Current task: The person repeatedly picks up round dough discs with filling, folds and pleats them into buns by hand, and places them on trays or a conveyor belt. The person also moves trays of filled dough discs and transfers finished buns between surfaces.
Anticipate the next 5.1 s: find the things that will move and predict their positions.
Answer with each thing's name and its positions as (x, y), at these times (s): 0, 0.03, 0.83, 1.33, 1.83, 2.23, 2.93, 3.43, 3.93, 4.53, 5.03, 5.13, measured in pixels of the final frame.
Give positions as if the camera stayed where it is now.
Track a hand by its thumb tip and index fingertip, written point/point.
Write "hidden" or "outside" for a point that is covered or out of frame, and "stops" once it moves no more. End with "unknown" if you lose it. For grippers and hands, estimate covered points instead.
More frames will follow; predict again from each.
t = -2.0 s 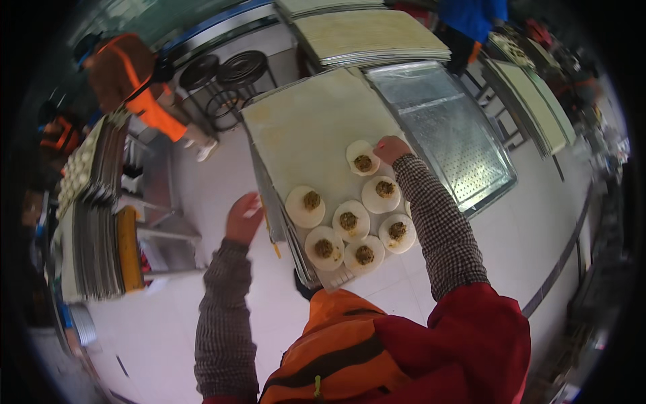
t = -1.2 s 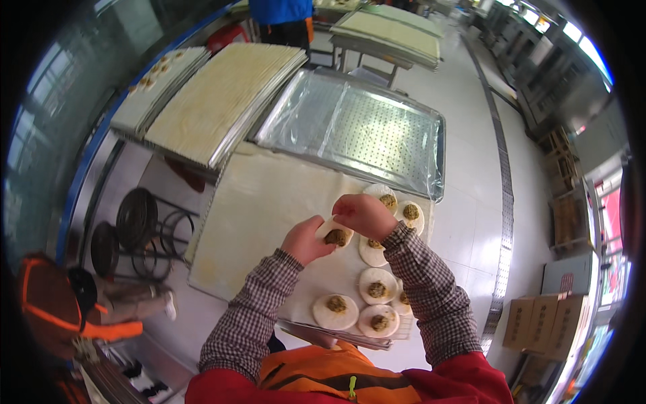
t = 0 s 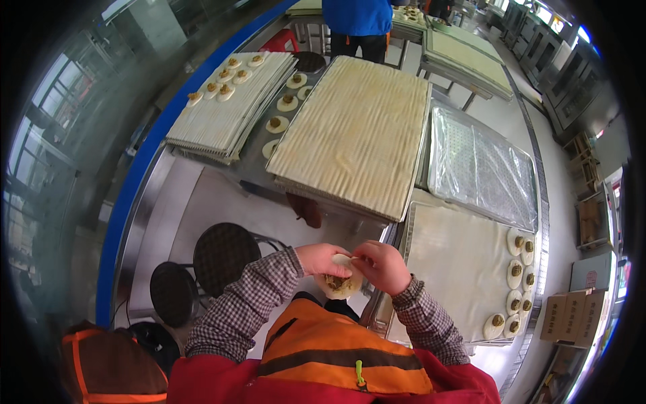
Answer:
filled dough disc / bun: (339, 278) (339, 271) (375, 199) (402, 193) (409, 191) (405, 171) (379, 147) (387, 150) (412, 175) (453, 254) (470, 282) (477, 281)
left hand: (345, 274)/(351, 264) (346, 263)/(354, 255) (381, 203)/(392, 206) (405, 194)/(410, 197) (401, 192)/(407, 192) (395, 181)/(402, 181) (380, 157)/(389, 158) (382, 165)/(391, 170) (412, 169)/(411, 194) (452, 236)/(436, 262) (468, 256)/(450, 280) (473, 257)/(459, 273)
right hand: (356, 267)/(356, 260) (359, 261)/(360, 253) (390, 212)/(396, 211) (414, 207)/(417, 205) (412, 200)/(417, 197) (408, 183)/(412, 181) (386, 164)/(392, 161) (390, 167)/(394, 163) (404, 200)/(412, 197) (434, 267)/(441, 265) (442, 288)/(448, 286) (443, 286)/(451, 284)

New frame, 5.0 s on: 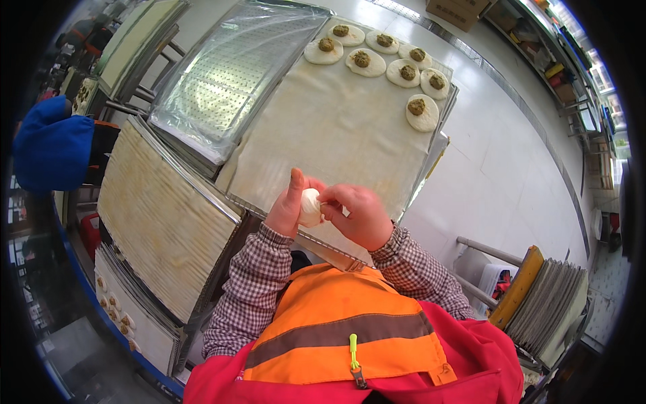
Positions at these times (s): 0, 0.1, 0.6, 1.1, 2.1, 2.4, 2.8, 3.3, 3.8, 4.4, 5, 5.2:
filled dough disc / bun: (310, 207) (308, 205) (314, 211) (353, 163) (290, 171) (204, 197) (100, 212) stops
filled dough disc / bun: (422, 112) (422, 112) (422, 112) (422, 112) (422, 112) (422, 112) (422, 112) (422, 112) (422, 112) (419, 115) (335, 135) (263, 175)
left hand: (291, 167)/(321, 188) (286, 172)/(313, 180) (304, 163)/(329, 198) (339, 128)/(361, 147) (262, 135)/(299, 153) (167, 180)/(197, 174) (114, 251)/(121, 231) (143, 250)/(150, 241) (300, 133)/(310, 131) (409, 119)/(400, 104) (333, 134)/(340, 123) (270, 167)/(277, 156)
right hand: (323, 210)/(323, 203) (322, 209)/(322, 199) (325, 221)/(324, 212) (419, 115)/(421, 109) (301, 170)/(292, 161) (198, 217)/(175, 180) (101, 223)/(95, 208) (102, 219)/(93, 197) (403, 119)/(403, 115) (428, 110)/(430, 107) (355, 125)/(351, 128) (286, 160)/(289, 156)

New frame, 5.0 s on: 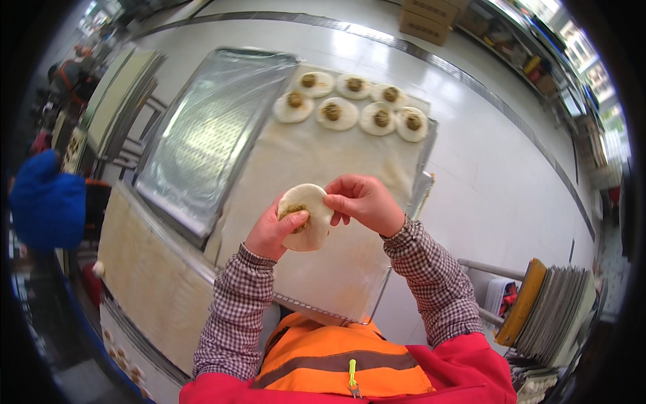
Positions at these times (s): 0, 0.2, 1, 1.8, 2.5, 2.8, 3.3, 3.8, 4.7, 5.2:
filled dough disc / bun: (305, 216) (245, 258) (172, 304) (180, 304) (177, 317) (167, 317) (158, 317) (160, 317) (162, 323) (159, 325)
left hand: (304, 213)/(312, 195) (249, 247)/(256, 233) (172, 298)/(177, 285) (186, 301)/(190, 292) (181, 318)/(185, 303) (166, 315)/(168, 304) (151, 312)/(159, 302) (145, 310)/(171, 307) (145, 318)/(168, 305) (147, 327)/(165, 311)
right hand: (325, 199)/(323, 200) (262, 242)/(265, 237) (175, 296)/(173, 290) (182, 297)/(179, 293) (174, 310)/(169, 306) (171, 313)/(167, 306) (163, 312)/(163, 309) (166, 314)/(163, 307) (172, 316)/(168, 310) (174, 317)/(169, 312)

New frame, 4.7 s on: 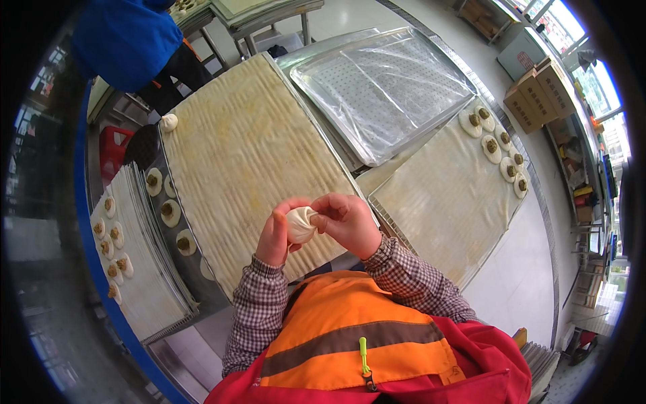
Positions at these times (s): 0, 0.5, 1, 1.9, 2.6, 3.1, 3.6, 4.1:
filled dough disc / bun: (300, 224) (305, 224) (289, 228) (435, 184) (462, 180) (367, 168) (198, 122) (194, 104)
left hand: (277, 208)/(306, 208) (295, 219)/(310, 213) (266, 201)/(295, 209) (430, 150)/(438, 174) (454, 147)/(466, 173) (342, 134)/(373, 155) (167, 148)/(188, 135) (214, 148)/(231, 145)
right hand: (314, 223)/(312, 213) (321, 224)/(319, 217) (305, 234)/(302, 221) (487, 152)/(488, 148) (487, 161)/(481, 161) (380, 174)/(377, 158) (200, 133)/(192, 111) (216, 118)/(218, 90)

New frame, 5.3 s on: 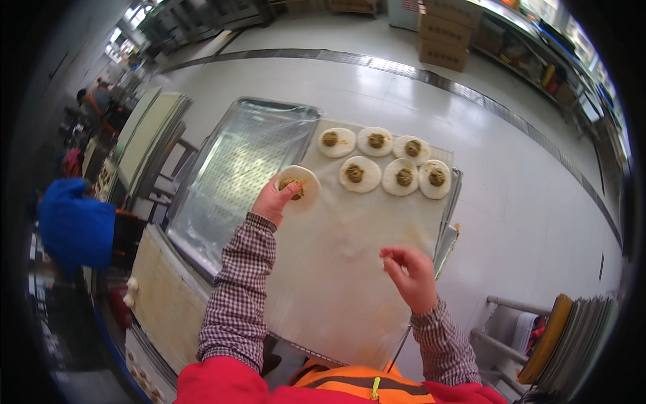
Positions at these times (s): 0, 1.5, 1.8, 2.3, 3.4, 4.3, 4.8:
filled dough disc / bun: (297, 188) (178, 360) (185, 361) (184, 365) (172, 370) (167, 334) hidden
dough disc with filling: hidden (81, 384) (81, 384) (81, 384) (81, 384) (81, 384) outside
left hand: (299, 185)/(298, 176) (184, 348)/(188, 340) (189, 348)/(194, 338) (196, 359)/(199, 350) (181, 368)/(184, 359) (161, 339)/(167, 330) outside
right hand: (384, 261)/(384, 252) (175, 352)/(173, 347) (181, 349)/(181, 346) (185, 359)/(185, 355) (173, 366)/(172, 365) (176, 314)/(178, 310) (157, 333)/(155, 325)

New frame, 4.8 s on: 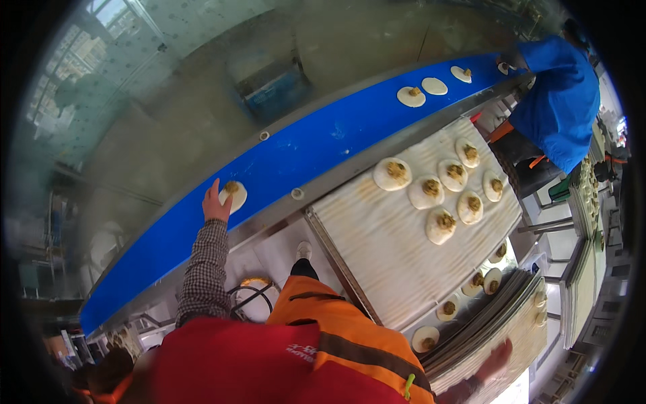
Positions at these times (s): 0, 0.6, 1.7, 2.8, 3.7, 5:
dough disc with filling: (233, 195) (190, 226) (370, 216) (374, 208) stops
dough disc with filling: (411, 96) (380, 124) (415, 166) (420, 156) stops
dough disc with filling: (461, 74) (461, 74) (461, 74) (269, 208) (218, 180) (391, 142)
dough disc with filling: hidden hidden hidden (435, 48) (431, 92) (466, 128)
left hand: (226, 195)/(220, 185) (193, 246)/(186, 234) (364, 235)/(381, 229) (260, 179)/(255, 163) (186, 209)/(190, 206) (415, 101)/(424, 106)
right hand: (502, 345)/(508, 340) (377, 121)/(374, 104) (409, 162)/(420, 147) (272, 155)/(277, 149) (428, 81)/(433, 77) (464, 131)/(464, 129)

